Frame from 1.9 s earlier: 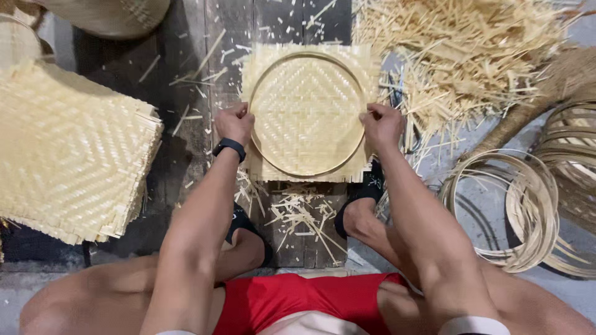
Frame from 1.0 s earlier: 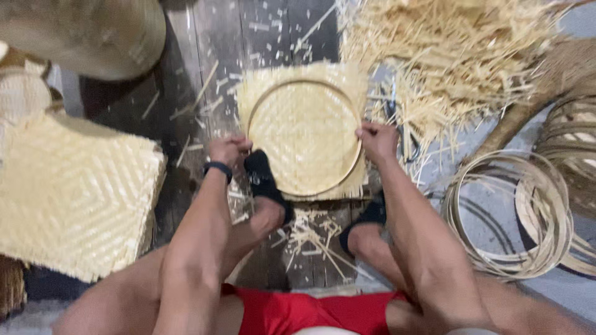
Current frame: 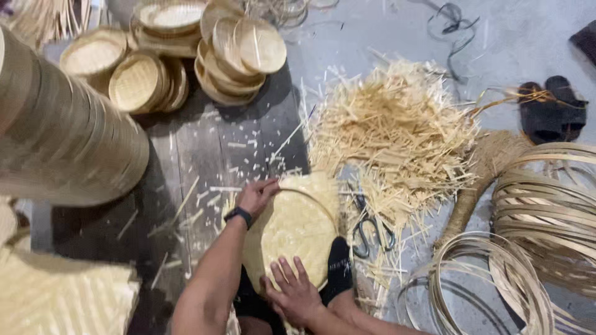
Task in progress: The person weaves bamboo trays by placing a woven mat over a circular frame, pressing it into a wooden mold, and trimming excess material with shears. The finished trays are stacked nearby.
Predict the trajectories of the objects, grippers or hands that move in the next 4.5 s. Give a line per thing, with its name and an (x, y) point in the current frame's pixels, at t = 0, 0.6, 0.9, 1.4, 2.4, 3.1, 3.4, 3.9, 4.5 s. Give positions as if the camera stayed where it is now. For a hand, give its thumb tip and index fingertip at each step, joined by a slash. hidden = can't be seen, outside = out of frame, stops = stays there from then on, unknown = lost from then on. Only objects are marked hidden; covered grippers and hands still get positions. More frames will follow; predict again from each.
woven bamboo mat: (291, 235) (289, 246) (289, 247) (289, 246) (293, 265) (285, 246) (298, 256) (291, 260) (278, 265)
bamboo hoop: (292, 241) (287, 249) (288, 249) (288, 248) (285, 260) (278, 245) (294, 255) (288, 260) (273, 264)
round wooden mold: hidden hidden hidden hidden hidden (280, 245) (294, 255) (287, 260) (273, 264)
left hand: (276, 188)/(276, 184) (278, 186)/(274, 194) (282, 187)/(277, 196) (256, 192)/(248, 201) (213, 240)/(208, 241) (199, 230)/(217, 235) (249, 252)/(227, 240) (270, 268)/(254, 241) (311, 258)/(270, 230)
right hand: (276, 308)/(265, 279) (292, 188)/(293, 195) (315, 195)/(316, 206) (318, 188)/(316, 200) (345, 250)/(352, 246) (356, 215)/(332, 219) (334, 238)/(345, 221) (304, 254)/(295, 229) (361, 250)/(375, 234)

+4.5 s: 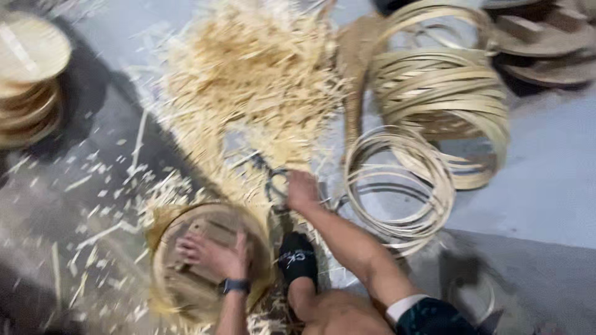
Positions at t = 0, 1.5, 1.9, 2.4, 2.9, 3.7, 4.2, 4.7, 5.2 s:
woven bamboo mat: (209, 261) (214, 242) (211, 248) (208, 247) (213, 249) (210, 251) (210, 251) (211, 253) (206, 252)
bamboo hoop: (209, 261) (214, 242) (211, 248) (208, 247) (213, 249) (210, 251) (210, 251) (211, 253) (206, 252)
round wooden mold: (209, 261) (214, 242) (211, 247) (208, 247) (213, 249) (210, 251) (210, 251) (211, 253) (206, 252)
metal shears: (274, 177) (266, 188) (258, 187) (252, 188) (253, 190) (255, 182) (246, 194) (231, 198) (225, 195)
left hand: (244, 230)/(187, 232) (251, 252)/(230, 215) (246, 268)/(238, 227) (250, 243)/(208, 236) (257, 259)/(225, 233) (239, 237)/(183, 242) (249, 250)/(207, 225) (247, 269)/(219, 232) (237, 228)/(199, 236)
right hand: (286, 196)/(292, 174) (277, 195)/(288, 188) (263, 194)/(277, 181) (265, 196)/(271, 185) (253, 191)/(257, 182) (268, 188)/(275, 173) (255, 199)/(264, 184) (247, 194)/(254, 177) (251, 193)/(255, 182)

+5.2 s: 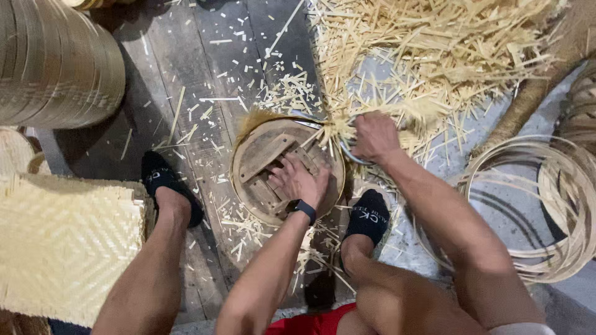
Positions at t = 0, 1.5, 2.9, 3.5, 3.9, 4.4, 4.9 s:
woven bamboo mat: (287, 171) (292, 177) (294, 184) (292, 180) (294, 177) (298, 158) (294, 157)
bamboo hoop: (287, 171) (292, 177) (294, 184) (292, 180) (294, 177) (298, 158) (294, 157)
round wooden mold: (287, 171) (293, 177) (291, 189) (291, 182) (298, 175) (301, 153) (294, 150)
metal shears: (333, 128) (349, 136) (404, 111) stops
left hand: (325, 165)/(287, 152) (300, 212)/(310, 180) (308, 130)/(305, 127) (248, 154)/(244, 159) (247, 166)/(218, 158) (290, 208)/(288, 207) (277, 193)/(274, 197)
right hand: (356, 139)/(366, 131) (365, 127)/(372, 135) (336, 164)/(338, 165) (350, 194)/(349, 192) (341, 186)/(346, 180) (347, 165)/(350, 162) (342, 156)/(355, 139)

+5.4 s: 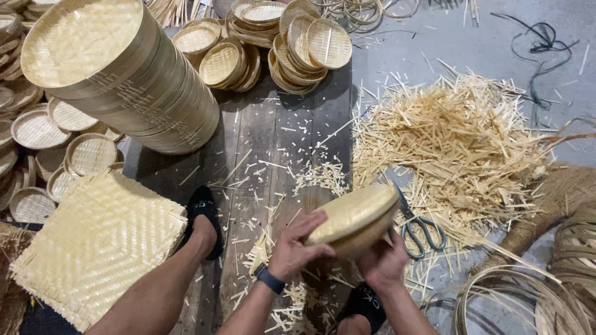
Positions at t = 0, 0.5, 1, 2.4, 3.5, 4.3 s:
woven bamboo mat: (352, 214) (283, 192) (307, 212) (77, 32) (85, 56) hidden
bamboo hoop: (352, 218) (283, 192) (307, 212) (78, 34) (86, 58) hidden
round wooden mold: (359, 236) (331, 231) (329, 222) stops
woven bamboo mat: (98, 249) (98, 249) (98, 249) (98, 249) (93, 239) (58, 229)
left hand: (331, 244)/(321, 213) (229, 167)/(232, 176) (346, 243)/(342, 216) (107, 69)/(120, 50) (118, 231)/(116, 225) (58, 228)/(61, 226)
right hand: (394, 231)/(373, 218) (364, 234)/(340, 227) (354, 276)/(356, 279) (346, 260)/(350, 263) (358, 265)/(358, 266) (359, 263)/(360, 263)

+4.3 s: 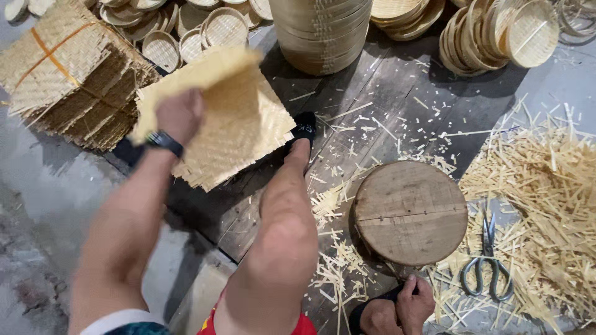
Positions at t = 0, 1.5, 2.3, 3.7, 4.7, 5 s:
woven bamboo mat: (197, 93) (404, 226) (429, 258) (382, 211) (405, 219) (405, 219)
bamboo hoop: hidden hidden hidden outside outside (514, 248)
left hand: (198, 92)/(199, 92) (363, 207)/(351, 192) (388, 279)/(391, 281) (355, 265)/(376, 222) (440, 211)/(467, 221) (401, 170)/(393, 195)
right hand: (412, 274)/(411, 274) (435, 271)/(438, 275) (388, 257)/(407, 237) outside outside outside

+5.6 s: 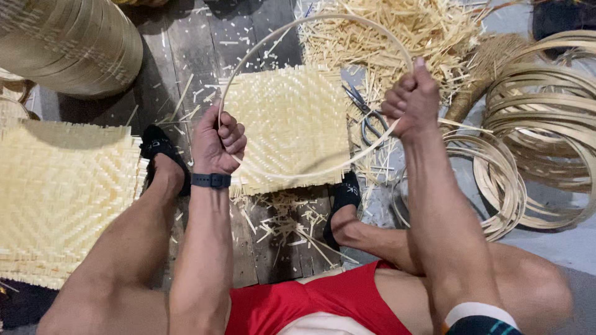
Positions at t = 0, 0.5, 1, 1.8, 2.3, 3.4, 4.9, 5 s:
woven bamboo mat: (286, 128) (286, 128) (286, 128) (286, 128) (286, 128) (290, 127) (292, 142) (292, 143)
bamboo hoop: (317, 96) (316, 87) (304, 121) (290, 131) (290, 132) (292, 132) (292, 143) (292, 144)
left hand: (216, 100)/(223, 120) (222, 119)/(239, 143) (215, 115)/(228, 139) (240, 139)/(236, 133) (242, 141)/(235, 138) (279, 86)/(273, 78) (283, 82)/(275, 99) (282, 83)/(274, 101)
right hand: (423, 56)/(411, 86) (411, 81)/(392, 96) (381, 79)/(372, 94) (339, 121)/(341, 115) (337, 125)/(342, 117) (295, 193)/(274, 153) (318, 95)/(325, 116) (319, 94)/(324, 114)

